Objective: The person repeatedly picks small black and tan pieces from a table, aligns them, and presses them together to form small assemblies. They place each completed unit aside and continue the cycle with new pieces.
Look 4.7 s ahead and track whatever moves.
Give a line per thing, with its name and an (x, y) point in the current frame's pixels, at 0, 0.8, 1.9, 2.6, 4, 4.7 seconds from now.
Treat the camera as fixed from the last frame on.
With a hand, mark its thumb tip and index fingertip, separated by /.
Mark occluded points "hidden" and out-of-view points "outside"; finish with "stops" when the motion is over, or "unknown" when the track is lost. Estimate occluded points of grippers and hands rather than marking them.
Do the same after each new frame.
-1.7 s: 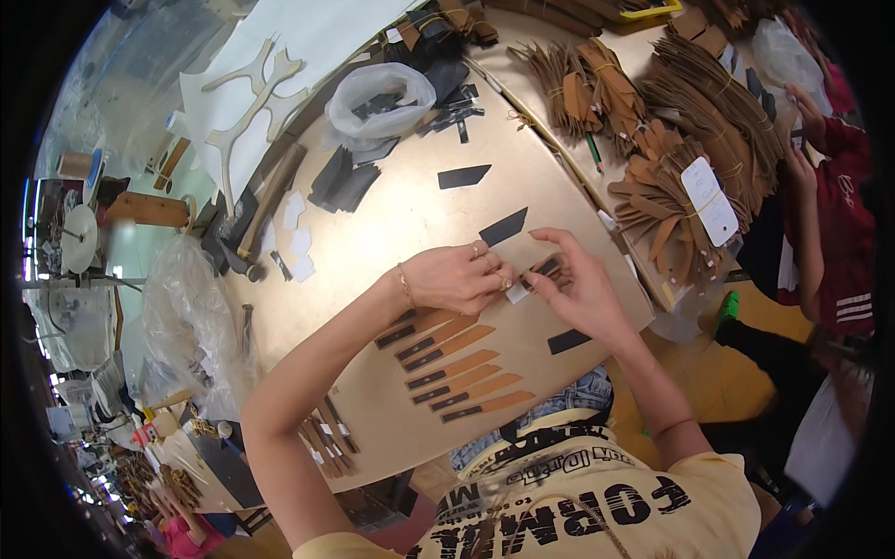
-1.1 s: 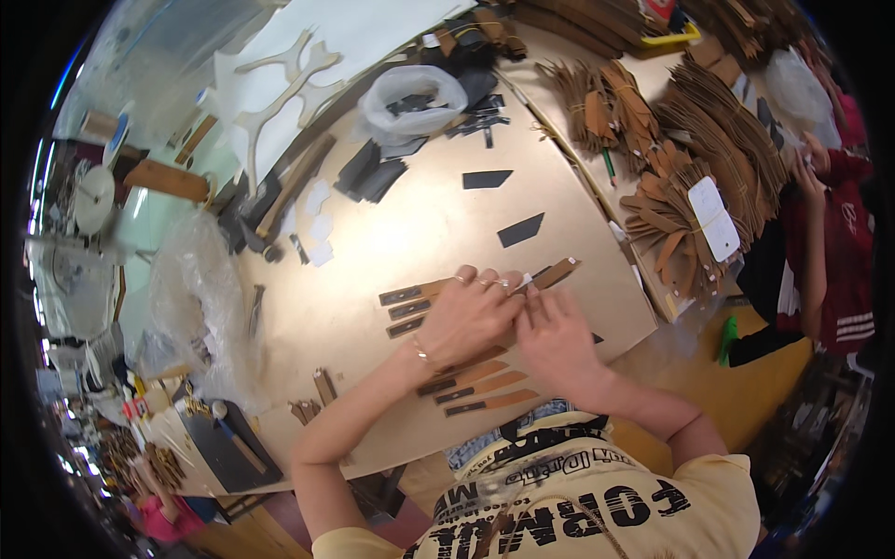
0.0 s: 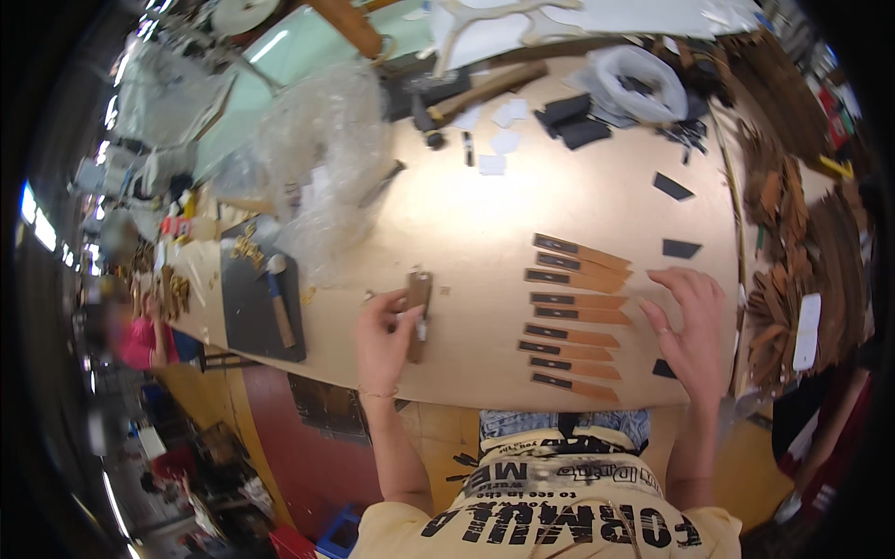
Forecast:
tan leather strap: (582, 253) (597, 256) (677, 315) (657, 349) (682, 324) (682, 322)
black angled patch: (666, 369) (666, 369) (666, 366) (696, 317) (672, 316) (672, 316)
left hand: (419, 312)/(408, 296) (557, 255)/(564, 246) (623, 322)/(633, 315) (658, 358)/(668, 350) (623, 368)/(649, 343) (626, 357)/(650, 337)
right hand: (651, 304)/(659, 277) (654, 324)/(662, 307) (661, 381)/(675, 372) (712, 344)/(692, 316) (674, 334)/(694, 284) (675, 332)/(692, 289)

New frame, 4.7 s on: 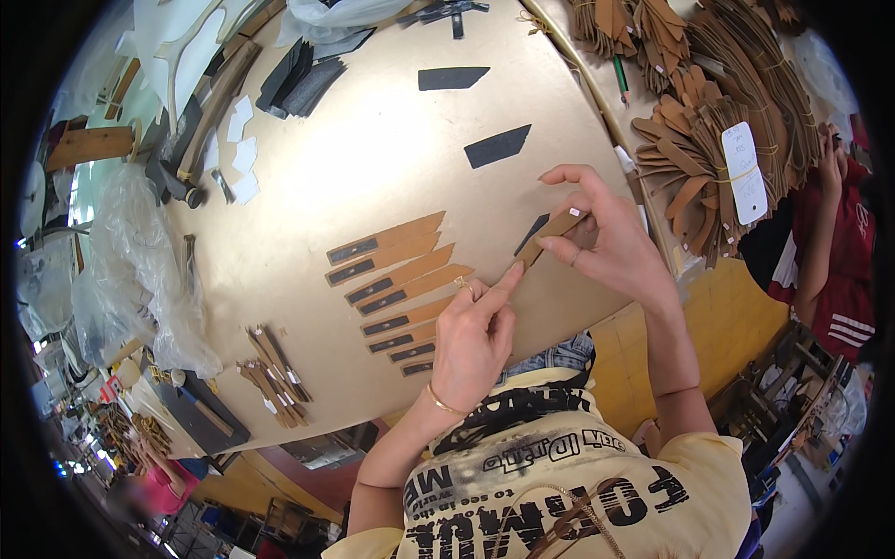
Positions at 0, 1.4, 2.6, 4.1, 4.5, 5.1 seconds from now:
tan leather strap: (543, 240) (535, 244) (515, 219) (526, 222) stops
black angled patch: (531, 233) (531, 233) (531, 233) (531, 233) (531, 233) (541, 212)
left hand: (502, 301)/(520, 265) (505, 311)/(518, 261) (471, 278)/(482, 236) (541, 286)/(556, 241) (535, 287)/(555, 241) (528, 277)/(542, 230)
right hand: (550, 246)/(548, 183) (554, 225)/(558, 174) (581, 229)/(578, 194) (586, 228)/(603, 197) (587, 228)/(604, 204) (585, 248)/(565, 225)

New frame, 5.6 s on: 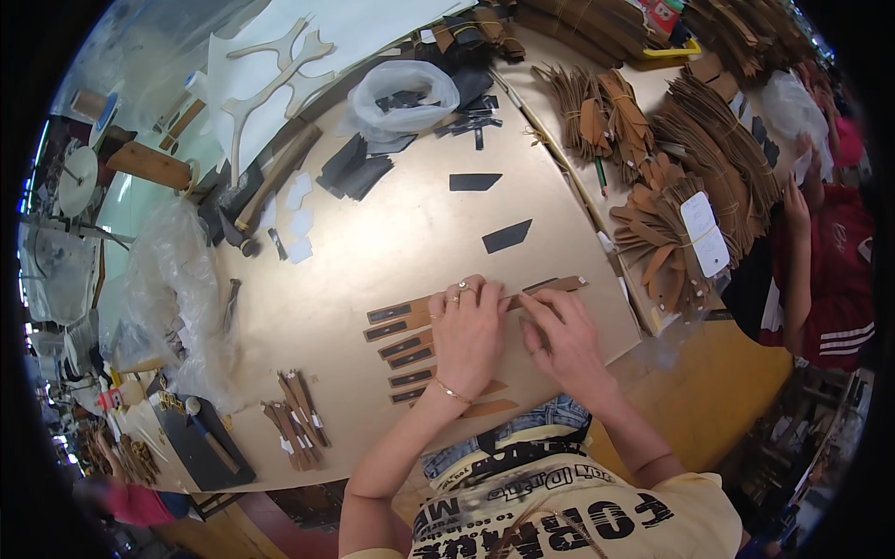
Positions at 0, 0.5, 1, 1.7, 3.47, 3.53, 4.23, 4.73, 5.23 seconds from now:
tan leather strap: (537, 292) (543, 291) (555, 290) (556, 287) (546, 292) (546, 292) (546, 290) (537, 294) (498, 280)
left hand: (502, 305)/(496, 291) (541, 310)/(540, 298) (533, 307)/(526, 297) (472, 280)/(462, 271) (506, 322)/(520, 310) (509, 317)/(525, 307) (508, 302)/(519, 290) (492, 306)/(509, 283) (564, 263)/(554, 252)
right hand: (532, 324)/(525, 297) (544, 315)/(542, 290) (554, 298)/(552, 279) (563, 290)/(558, 270) (555, 298)/(551, 273) (555, 298)/(550, 272) (553, 297)/(549, 274) (528, 331)/(530, 310) (570, 248)/(574, 221)

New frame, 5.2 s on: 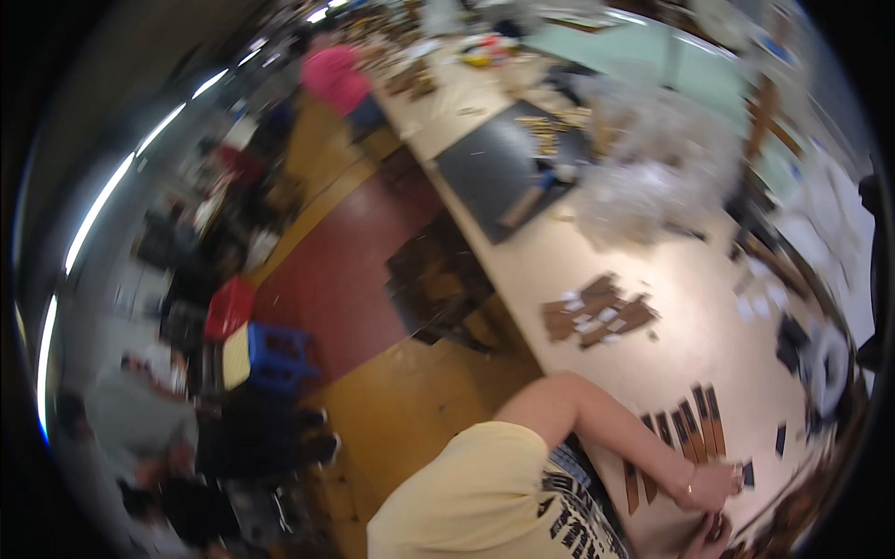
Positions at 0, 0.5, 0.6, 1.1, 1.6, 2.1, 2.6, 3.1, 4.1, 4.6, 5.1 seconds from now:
tan leather strap: (723, 474) (745, 442) (696, 378) (608, 314) hidden hidden hidden hidden hidden hidden hidden
tan leather strap: (715, 421) (715, 421) (715, 421) (715, 421) (715, 421) (713, 417) (720, 482) (725, 444) (693, 368) (714, 372) (714, 372)
stack of black patches: (786, 354) (786, 354) (786, 354) (786, 354) (786, 354) (786, 354) (786, 354) (786, 354) (784, 355) (732, 473) (709, 504)
left hand: (704, 510)/(711, 500) (721, 440)/(715, 438) (673, 381)/(680, 374) (598, 320)/(589, 311) (683, 347)/(692, 337) (698, 389)/(702, 384) (705, 458)/(714, 460) (715, 428)/(717, 424) (684, 348)/(687, 339) (730, 426)/(712, 454) (701, 502)/(692, 516)
right hand: (716, 512)/(730, 509) (751, 469)/(773, 453) (744, 481)/(766, 463) (708, 493)/(729, 482) (702, 517)/(720, 509) (694, 503)/(711, 497) (720, 472)/(728, 457) (740, 464)/(751, 451) (775, 357)/(787, 359) (719, 482)/(731, 464) (686, 511)/(717, 502)

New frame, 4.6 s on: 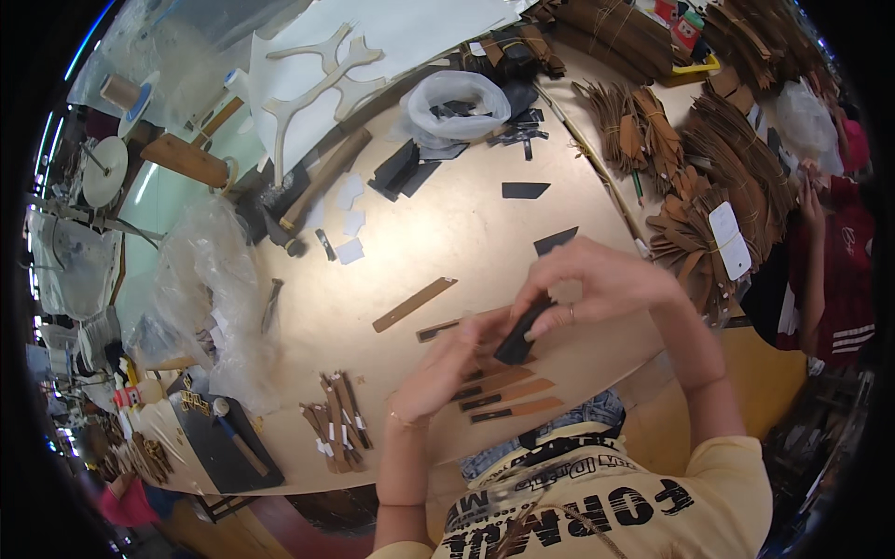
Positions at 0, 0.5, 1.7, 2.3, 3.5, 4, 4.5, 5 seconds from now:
stack of black patches: (523, 330) (575, 319) (504, 292) (568, 313) (577, 315) (552, 296) (569, 327) (569, 330)
left hand: (468, 311)/(511, 311) (571, 325)/(591, 324) (486, 300)/(515, 294) (557, 316)/(578, 319) (564, 307)/(589, 317) (543, 302)/(563, 304) (552, 332)/(576, 332) (552, 338)/(573, 344)
right hand: (537, 332)/(520, 309) (581, 332)/(579, 300) (581, 283)/(587, 270) (573, 326)/(587, 297) (624, 303)/(625, 300) (618, 289)/(620, 277) (577, 335)/(584, 310) (574, 342)/(581, 319)

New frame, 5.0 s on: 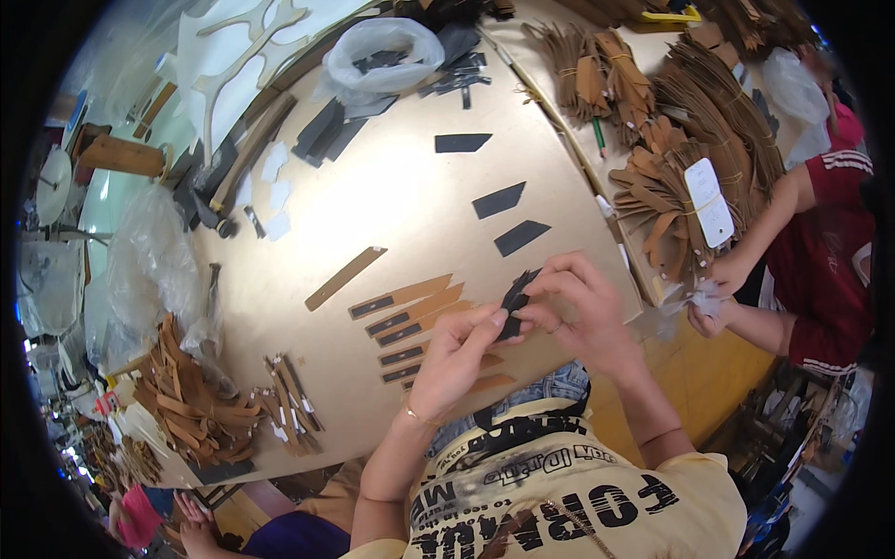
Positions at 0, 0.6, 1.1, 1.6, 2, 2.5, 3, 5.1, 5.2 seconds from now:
stack of black patches: (515, 303) (508, 311) (504, 311) (508, 308) (520, 313) (439, 287) (489, 300) (463, 301) (462, 300)
left hand: (497, 312)/(524, 317) (488, 321)/(509, 325) (484, 314)/(506, 316) (482, 311)/(510, 314) (503, 311)/(532, 322) (417, 291)/(450, 283) (468, 301)/(498, 296) (445, 303)/(470, 294) (443, 303)/(469, 294)
right hand: (523, 315)/(530, 290) (517, 327)/(522, 308) (512, 323)/(518, 297) (518, 322)/(526, 298) (533, 320)/(541, 302) (561, 313)/(567, 305) (557, 314)/(557, 308) (627, 184)/(647, 156) (623, 178)/(643, 149)

